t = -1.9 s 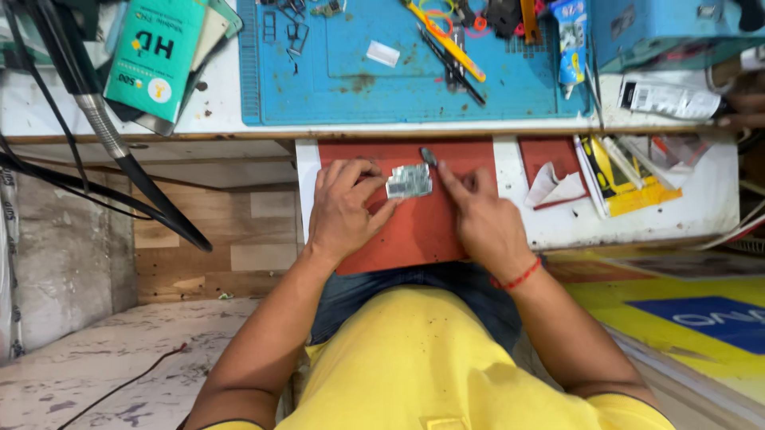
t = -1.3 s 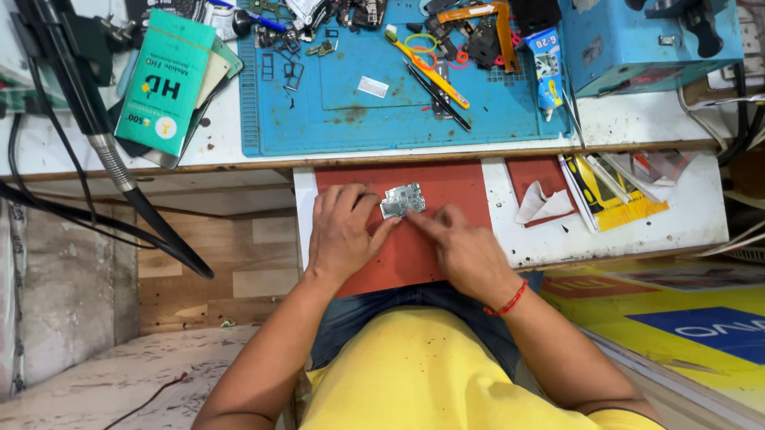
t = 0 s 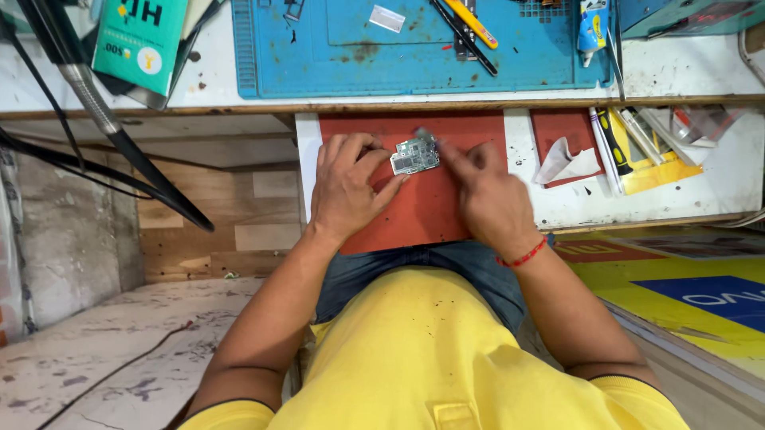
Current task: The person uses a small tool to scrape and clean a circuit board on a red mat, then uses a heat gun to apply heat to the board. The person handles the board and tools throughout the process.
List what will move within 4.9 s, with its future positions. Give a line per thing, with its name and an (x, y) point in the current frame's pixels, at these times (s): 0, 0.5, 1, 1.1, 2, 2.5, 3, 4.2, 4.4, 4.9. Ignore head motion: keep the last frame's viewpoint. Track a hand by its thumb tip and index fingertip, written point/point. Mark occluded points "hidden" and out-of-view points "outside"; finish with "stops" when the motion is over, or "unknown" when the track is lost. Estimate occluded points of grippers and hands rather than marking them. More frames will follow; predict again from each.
purple and teal toothbrush: (452, 161) (447, 167) (443, 168) (437, 192) (440, 174) (437, 181) (439, 189) (446, 185) (445, 177) (446, 195)

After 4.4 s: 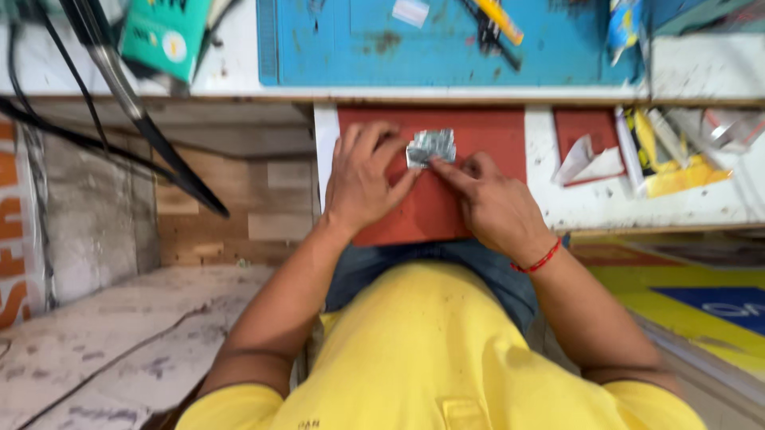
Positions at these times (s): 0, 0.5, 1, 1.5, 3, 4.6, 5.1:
purple and teal toothbrush: (453, 176) (454, 194) (436, 170) (448, 192) (469, 167) (462, 168) (462, 168)
pink rubber bands: outside outside outside outside outside outside (608, 23)
right hand: (472, 188)/(444, 155) (465, 198)/(435, 160) (457, 187)/(426, 150) (457, 192)/(425, 162) (469, 184)/(444, 151) unknown

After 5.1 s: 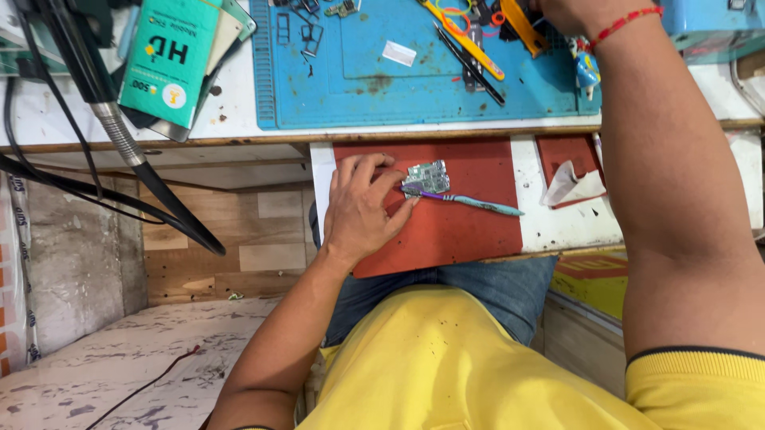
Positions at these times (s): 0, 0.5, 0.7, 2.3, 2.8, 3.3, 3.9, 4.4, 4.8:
pink rubber bands: (596, 58) (696, 94) (732, 118) (715, 96) stops

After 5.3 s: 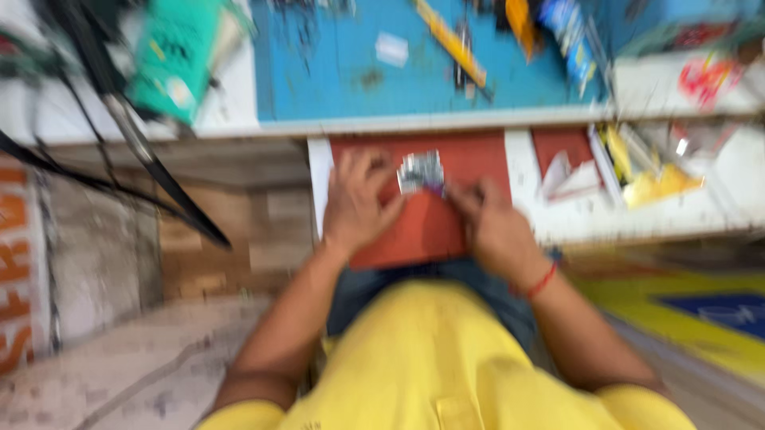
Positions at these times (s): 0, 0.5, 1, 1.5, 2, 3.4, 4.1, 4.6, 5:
small green circuit board: (420, 172) (410, 171) (421, 188) (419, 185) (415, 181) (419, 179) (419, 178) stops
purple and teal toothbrush: (458, 201) (439, 200) (456, 199) (457, 189) (456, 189) (445, 191) (447, 208) (442, 199) (429, 199)
right hand: (471, 215)/(450, 179) (469, 222)/(437, 184) (470, 215)/(442, 180) (469, 219)/(443, 187) (466, 212)/(435, 175) (462, 222)/(432, 191) (465, 226)/(434, 198) (469, 215)/(436, 187) (457, 220)/(421, 189)

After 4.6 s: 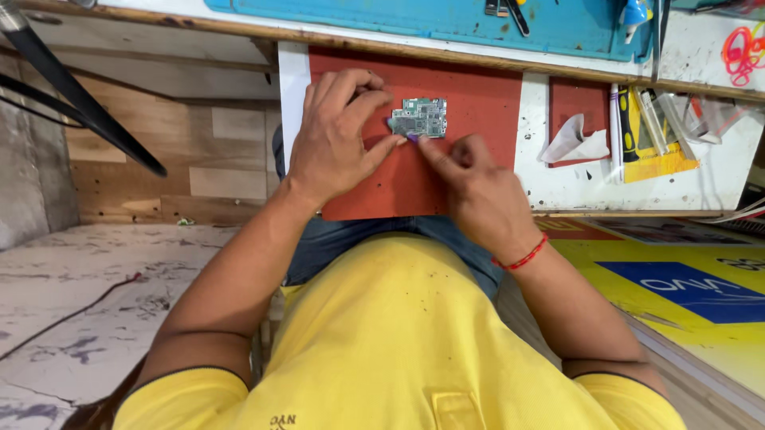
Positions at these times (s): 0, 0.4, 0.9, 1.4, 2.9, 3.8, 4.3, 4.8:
small green circuit board: (420, 118) (419, 122) (423, 127) (420, 130) (422, 130) (422, 126) (414, 130) (416, 137)
purple and teal toothbrush: (440, 159) (426, 157) (444, 170) (445, 175) (442, 173) (444, 178) (447, 170) (460, 159)
left hand: (397, 154)/(388, 111) (400, 152)/(389, 110) (401, 159)/(393, 117) (401, 159)/(382, 121) (405, 161)/(392, 124) (404, 158)/(391, 126) (394, 156)/(388, 132) (402, 160)/(382, 132)
right hand: (468, 181)/(436, 143) (454, 185)/(419, 143) (462, 186)/(430, 147) (454, 183)/(433, 148) (456, 190)/(423, 152) (462, 192)/(432, 155) (457, 183)/(433, 147) (460, 178)/(439, 139)

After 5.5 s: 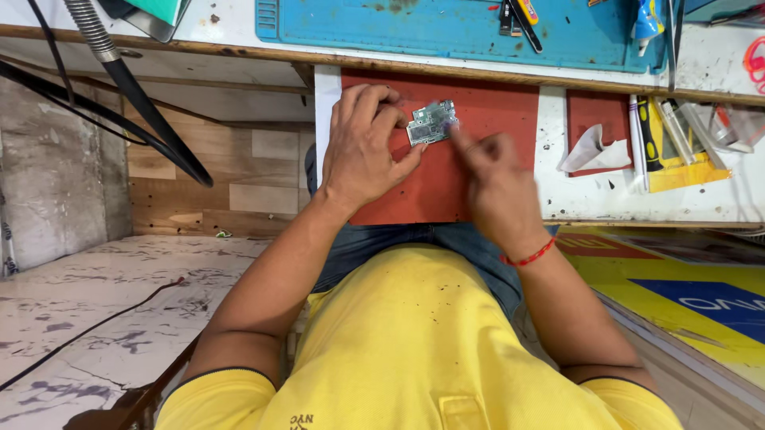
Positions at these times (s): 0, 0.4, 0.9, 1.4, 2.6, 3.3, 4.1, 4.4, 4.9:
small green circuit board: (432, 124) (424, 177) (425, 118) (421, 135) (430, 126) (425, 119) (433, 111) (431, 117) (428, 109)
purple and teal toothbrush: (471, 152) (461, 156) (449, 162) (459, 171) (477, 140) (464, 136) (455, 166) (463, 157) (471, 135)
left hand: (422, 148)/(404, 125) (438, 189)/(426, 129) (406, 150)/(396, 122) (410, 164)/(394, 138) (411, 152)/(400, 131) (412, 145)/(398, 119) (413, 146)/(400, 102) (413, 143)/(405, 103) (409, 140)/(401, 108)
right hand: (476, 183)/(449, 146) (488, 202)/(458, 141) (463, 176)/(442, 143) (470, 176)/(442, 143) (479, 168)/(449, 129) (472, 163)/(449, 125) (467, 176)/(434, 132) (465, 168)/(437, 131) (473, 160)/(446, 122)

